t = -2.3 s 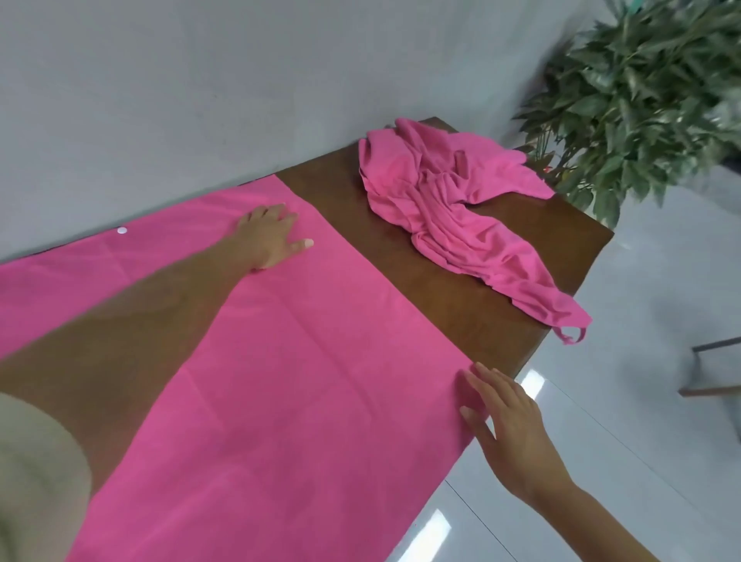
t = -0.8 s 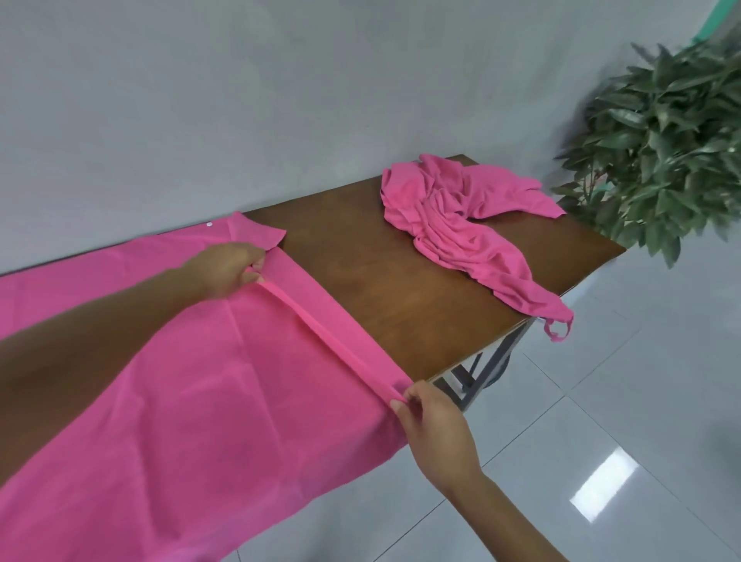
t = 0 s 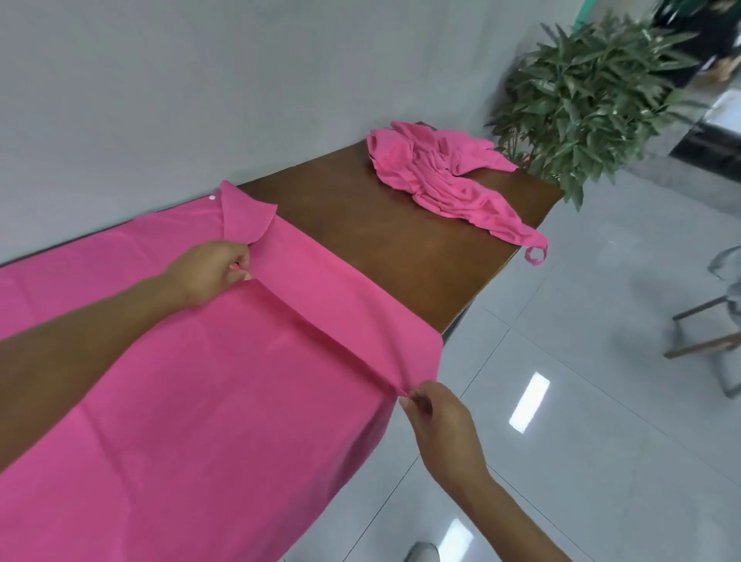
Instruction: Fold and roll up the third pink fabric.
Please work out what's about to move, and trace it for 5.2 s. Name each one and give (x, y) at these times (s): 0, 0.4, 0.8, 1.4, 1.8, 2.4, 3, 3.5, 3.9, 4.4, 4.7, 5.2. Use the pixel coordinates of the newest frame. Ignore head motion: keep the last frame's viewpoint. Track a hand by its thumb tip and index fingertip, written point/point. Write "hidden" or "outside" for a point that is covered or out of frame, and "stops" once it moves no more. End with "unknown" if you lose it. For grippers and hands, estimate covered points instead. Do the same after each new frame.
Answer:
pink fabric with white snaps and loop: (185, 394) (107, 434) outside outside outside hidden hidden outside hidden hidden outside outside
left hand: (246, 280)/(238, 276) (174, 288)/(177, 287) (54, 354)/(59, 355) outside outside unknown
right hand: (404, 399)/(414, 416) (368, 433)/(369, 449) (323, 545)/outside outside outside unknown

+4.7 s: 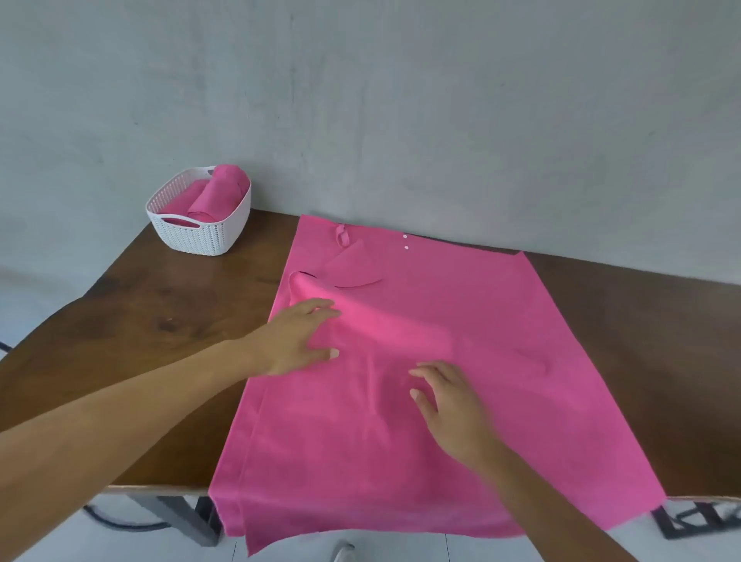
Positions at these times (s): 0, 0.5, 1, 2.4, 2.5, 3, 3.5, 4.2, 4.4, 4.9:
pink fabric with white snaps and loop: (417, 371) (420, 350) (423, 324) (394, 287) (395, 285) (401, 301) (410, 304) (423, 336) (426, 338) (433, 330)
left hand: (342, 352)/(338, 311) (393, 296)/(382, 285) (362, 263)/(356, 267) (325, 209)/(318, 210) (326, 205)/(318, 206) (319, 212)/(317, 211) (315, 220)/(313, 219) (314, 247)/(313, 248) (314, 249)/(313, 251) (307, 237)/(305, 238)
right hand: (417, 389)/(412, 371) (457, 329)/(452, 312) (415, 279)/(410, 274) (358, 208)/(358, 208) (364, 218)/(362, 215) (449, 255)/(444, 245) (469, 254)/(467, 255) (508, 264)/(494, 257) (514, 267)/(502, 265) (553, 258)/(544, 252)

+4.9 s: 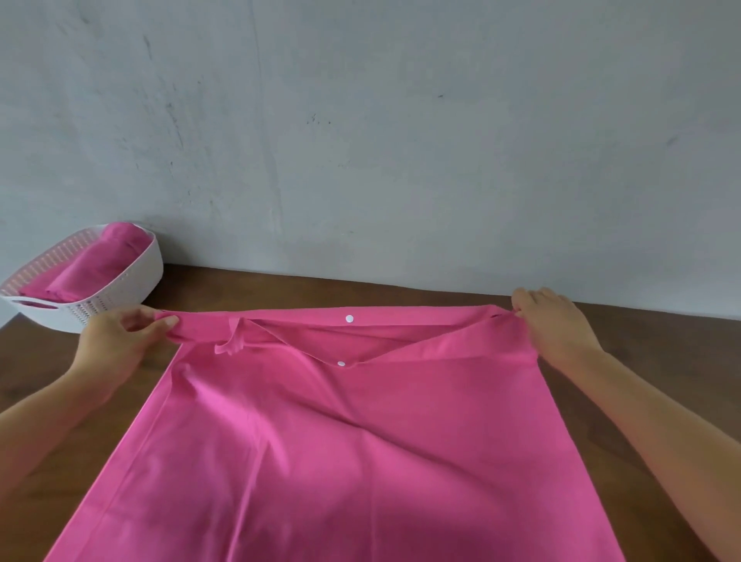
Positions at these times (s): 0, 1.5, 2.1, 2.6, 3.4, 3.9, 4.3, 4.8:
pink fabric with white snaps and loop: (347, 446) (349, 506) (355, 556) outside outside outside (363, 543) (368, 554)
left hand: (179, 320)/(176, 321) outside outside outside outside outside outside (133, 476)/(137, 473)
right hand: (539, 321)/(524, 314) outside outside outside outside outside outside (635, 518)/(624, 513)

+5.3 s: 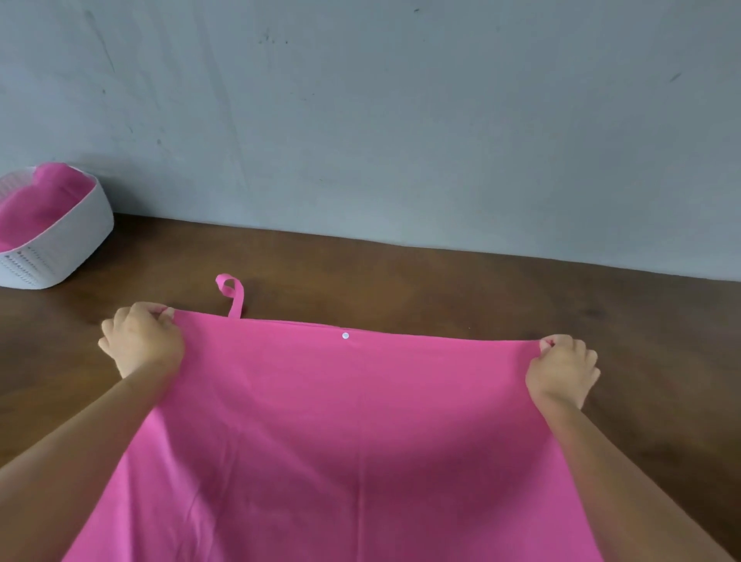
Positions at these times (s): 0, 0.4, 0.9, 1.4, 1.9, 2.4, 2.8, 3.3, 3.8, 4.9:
pink fabric with white snaps and loop: (353, 458) (353, 413) (353, 371) (350, 369) (347, 394) (347, 394) (347, 394) (347, 394) (347, 394) (371, 396)
left hand: (161, 316)/(164, 316) (191, 262)/(194, 263) (212, 229)/(212, 229) (216, 224)/(215, 224) (331, 286)/(314, 266) (373, 320)/(367, 286) (373, 322)/(367, 288) (371, 323)/(365, 291) (396, 346)/(396, 312) (558, 405)/(564, 409)
right hand: (550, 359)/(543, 350) (528, 299)/(525, 293) (515, 260)/(520, 261) (511, 253)/(518, 254) (488, 278)/(508, 267) (510, 349)/(536, 331) (554, 477)/(584, 445) outside outside outside

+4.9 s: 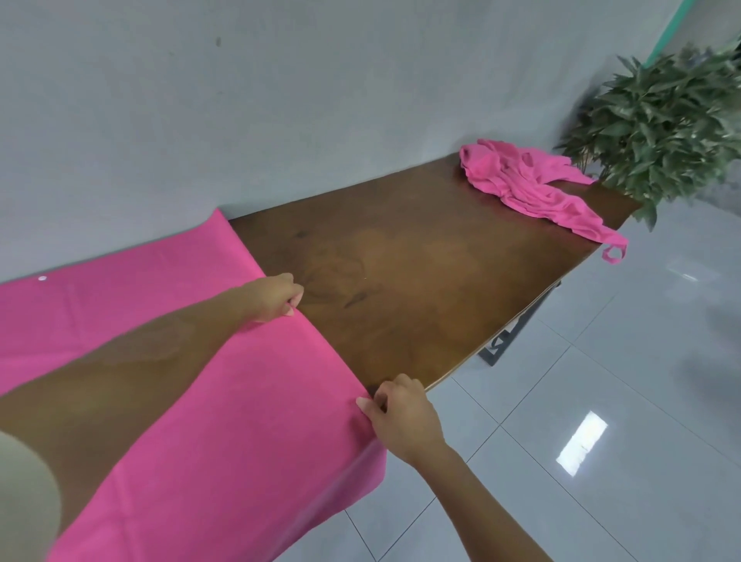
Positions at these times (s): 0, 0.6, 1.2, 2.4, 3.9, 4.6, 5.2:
pink fabric with white snaps and loop: (203, 411) (143, 430) (83, 485) (73, 482) outside outside outside
left hand: (285, 310)/(285, 309) (210, 319)/(206, 318) outside outside outside outside outside
right hand: (359, 393)/(376, 410) (324, 448)/(331, 466) outside outside outside outside outside

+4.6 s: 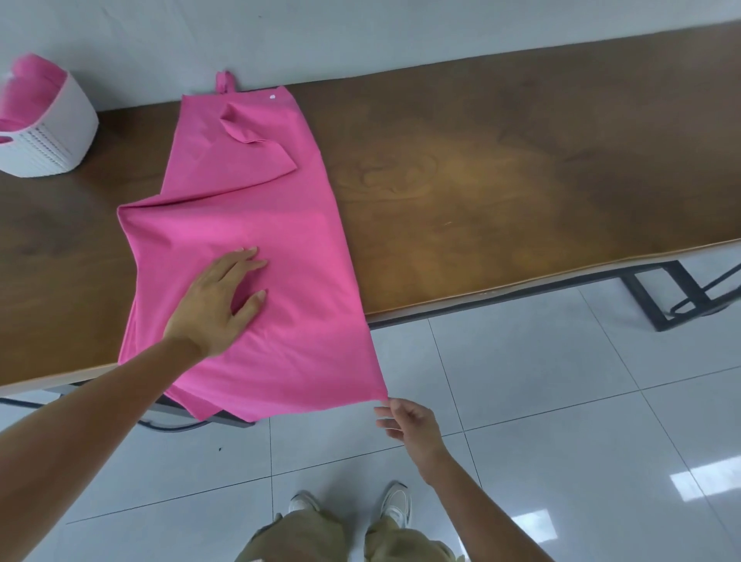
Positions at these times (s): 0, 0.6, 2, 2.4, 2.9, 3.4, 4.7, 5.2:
pink fabric with white snaps and loop: (249, 261) (250, 257) (203, 184) (221, 198) (213, 184) (236, 185) (233, 176) (234, 197)
left hand: (262, 291)/(262, 262) (261, 293)/(263, 265) (207, 169)/(191, 169) (202, 199)/(180, 204) (169, 137)/(155, 163) (173, 92)/(161, 111) (165, 75)/(170, 83) (170, 105)/(164, 113)
right hand: (391, 404)/(381, 405) (374, 336)/(361, 314) (269, 97)/(265, 92) (248, 135)/(225, 152) (264, 120)/(251, 132) (294, 84)/(294, 84) (300, 98)/(298, 90) (294, 116)/(292, 114)

